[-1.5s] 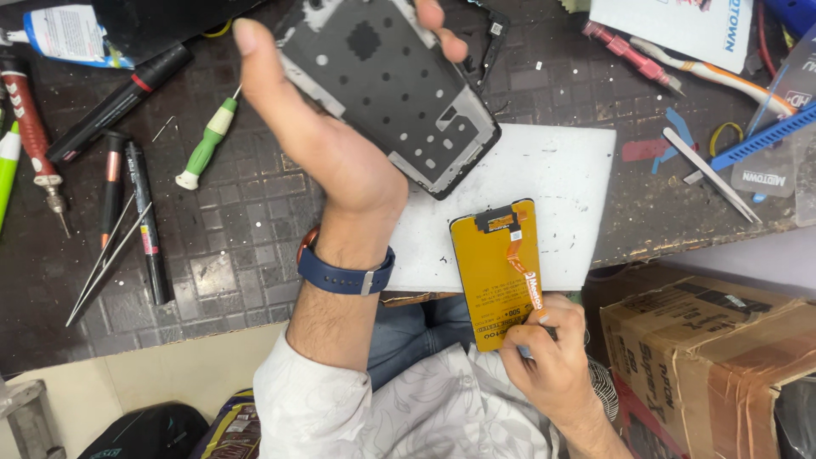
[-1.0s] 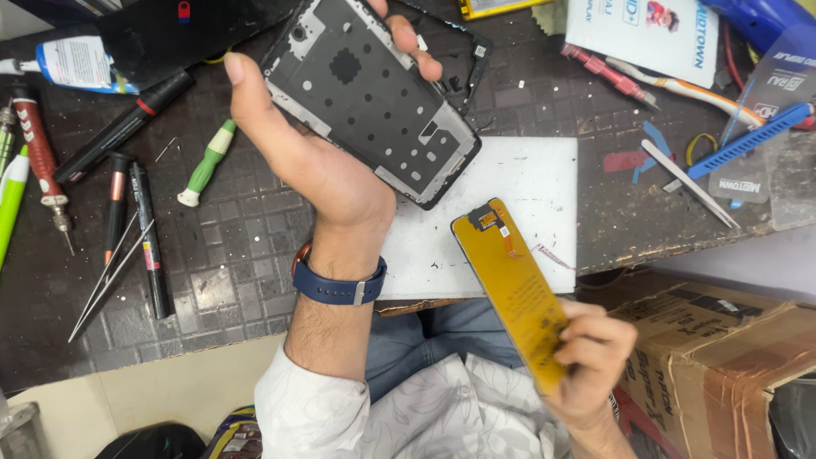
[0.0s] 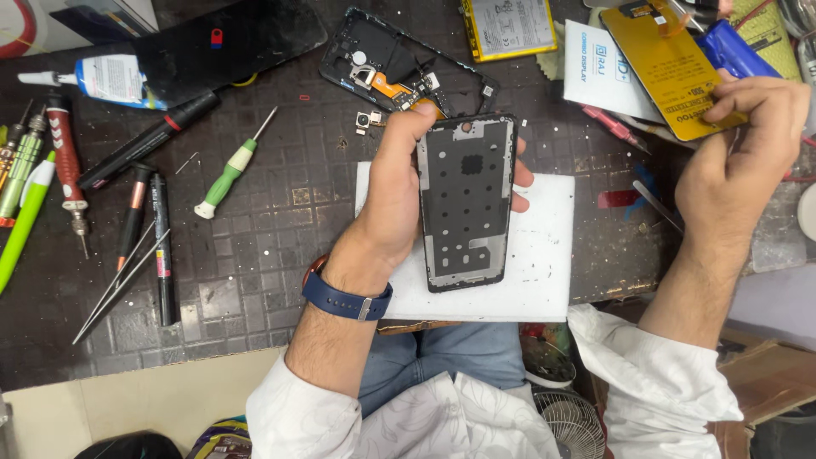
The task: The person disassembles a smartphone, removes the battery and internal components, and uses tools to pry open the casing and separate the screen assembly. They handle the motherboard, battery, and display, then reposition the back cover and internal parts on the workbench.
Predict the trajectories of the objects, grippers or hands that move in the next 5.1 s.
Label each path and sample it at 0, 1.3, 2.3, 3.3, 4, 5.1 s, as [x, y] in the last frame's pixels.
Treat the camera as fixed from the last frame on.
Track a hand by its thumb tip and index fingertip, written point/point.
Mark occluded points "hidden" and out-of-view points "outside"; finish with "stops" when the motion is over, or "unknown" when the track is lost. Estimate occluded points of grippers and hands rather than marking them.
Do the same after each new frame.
left hand: [426, 104]/[520, 146] [373, 95]/[505, 138] [397, 100]/[428, 111] [408, 105]/[430, 118] [415, 105]/[434, 119] [425, 110]/[433, 119]
right hand: [732, 147]/[719, 132] [522, 56]/[515, 56] [487, 125]/[513, 117] [484, 119]/[524, 124] [484, 123]/[519, 127] [494, 132]/[513, 138]

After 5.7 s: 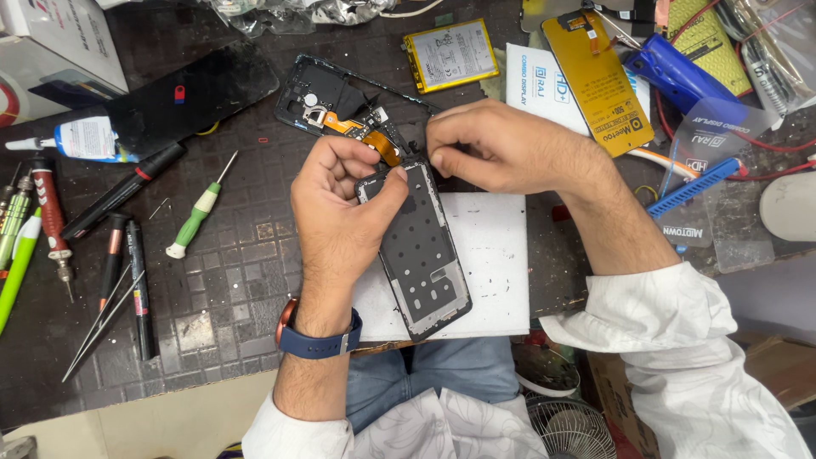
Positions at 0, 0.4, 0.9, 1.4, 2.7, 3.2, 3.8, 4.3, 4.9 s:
black and grey phone midframe: [418, 249] [419, 251] [420, 251] [423, 253] [424, 262] [428, 267] [427, 261] [426, 255] [432, 263]
left hand: [402, 171]/[374, 155] [403, 171]/[376, 156] [403, 173]/[380, 157] [404, 174]/[381, 159] [407, 180]/[388, 164] [412, 186]/[395, 171] stops
right hand: [437, 162]/[446, 164] [438, 159]/[445, 152] [432, 168]/[439, 161] [446, 142]/[453, 137] [436, 181]/[455, 175] [446, 187]/[462, 182] [492, 168]/[514, 176] [473, 139]/[473, 130] [447, 175]/[451, 163]

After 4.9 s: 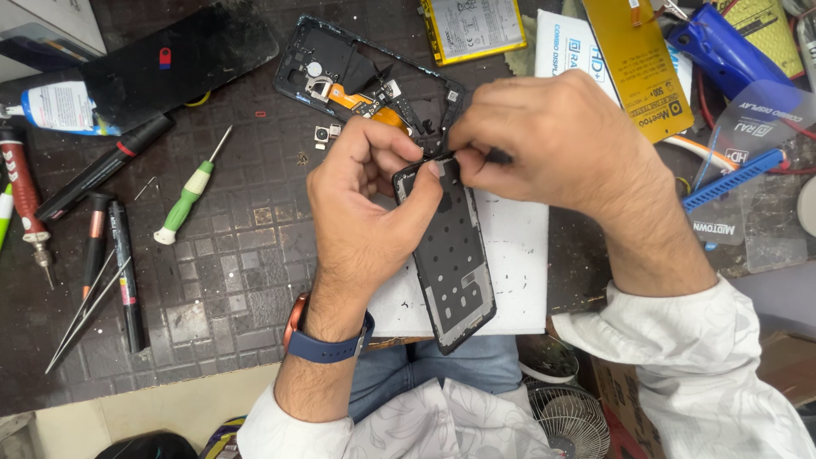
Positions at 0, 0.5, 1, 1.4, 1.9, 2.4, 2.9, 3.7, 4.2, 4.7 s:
black and grey phone midframe: [446, 254] [446, 257] [447, 257] [447, 250] [447, 248] [446, 251] [446, 253] [448, 239] [453, 229] [541, 212]
left hand: [432, 164]/[410, 153] [429, 165]/[410, 154] [430, 167]/[411, 156] [430, 165]/[408, 156] [430, 165]/[408, 156] [434, 164]/[408, 156] [433, 166]/[408, 158] [437, 159]/[404, 154] [441, 158]/[412, 142] [437, 154]/[430, 144]
right hand: [466, 156]/[473, 142] [457, 167]/[466, 149] [459, 159]/[468, 143] [476, 147]/[479, 125] [489, 138]/[489, 121] [470, 157]/[469, 139] [472, 161]/[477, 146] [493, 137]/[505, 128] [477, 190]/[446, 116] [498, 123]/[478, 52]

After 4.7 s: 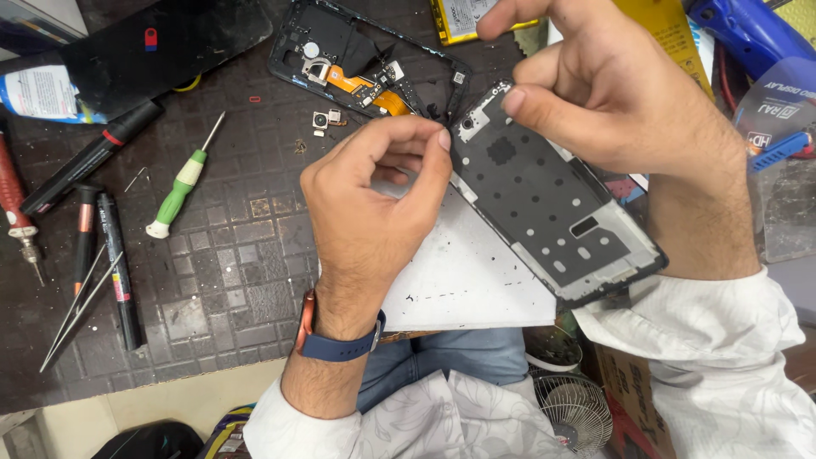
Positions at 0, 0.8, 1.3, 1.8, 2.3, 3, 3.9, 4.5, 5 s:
black and grey phone midframe: [551, 198] [551, 200] [552, 185] [539, 177] [521, 120] [528, 132] [552, 105] [540, 110] [544, 105]
left hand: [441, 138]/[434, 127] [444, 147]/[432, 146] [412, 132]/[403, 127] [396, 140]/[409, 175] [452, 153]/[432, 168] [457, 151]/[448, 156] [475, 173]/[465, 156] [475, 172]/[461, 171] [465, 159]/[446, 163]
right hand: [506, 104]/[486, 27] [499, 117]/[480, 47] [520, 92]/[497, 24] [536, 84]/[518, 27] [593, 14]/[606, 53] [581, 37]/[585, 6] outside/[628, 22] outside/[621, 30] outside/[621, 18]

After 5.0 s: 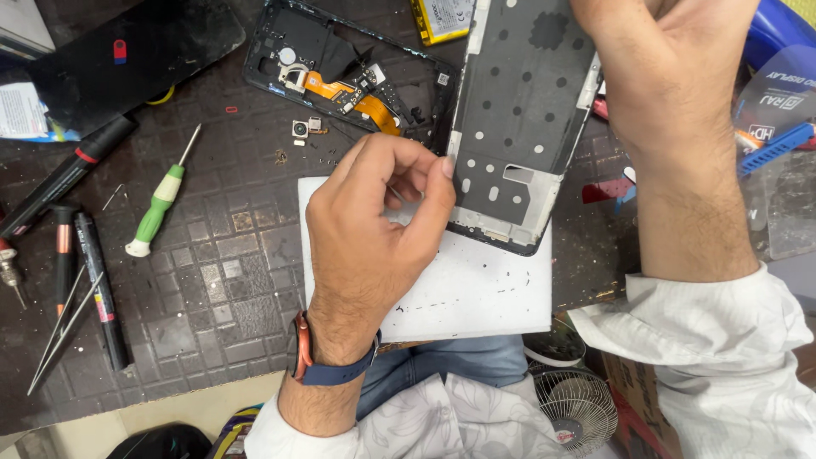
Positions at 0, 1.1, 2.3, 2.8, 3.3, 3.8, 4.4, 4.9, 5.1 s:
black and grey phone midframe: [523, 108] [540, 109] [531, 119] [542, 117] [530, 126] [514, 121] [515, 112] [526, 93] [540, 89]
left hand: [444, 165]/[425, 169] [386, 148]/[394, 170] [452, 180]/[444, 170] [445, 192]/[432, 181] [403, 183]/[410, 204] [413, 189]/[403, 225] [420, 230]/[403, 224] [471, 293]/[443, 242] [467, 291]/[441, 239]
right hand: outside/[593, 19] outside/[642, 13] outside/[614, 31] outside/[624, 46] [579, 0]/outside outside outside outside outside

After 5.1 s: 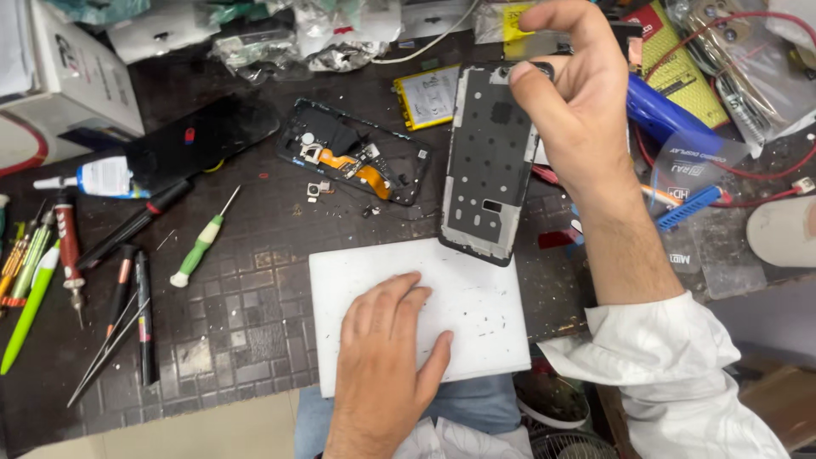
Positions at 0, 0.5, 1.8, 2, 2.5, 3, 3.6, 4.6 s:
black and grey phone midframe: [492, 163] [494, 156] [496, 155] [499, 152] [502, 150] [502, 152] [502, 153] [515, 154]
left hand: [446, 336]/[420, 289] [443, 328]/[421, 302] [423, 320]/[416, 309] [420, 319]/[413, 309] [395, 322]/[400, 323] [442, 338]/[463, 310] [448, 344]/[459, 318] [460, 317]/[453, 311]
right hand: [520, 73]/[533, 25] [518, 58]/[536, 61] [525, 63]/[552, 105] [528, 63]/[559, 109] [534, 67]/[549, 92] [532, 69]/[543, 90] [540, 75]/[550, 90] [583, 80]/[585, 93]

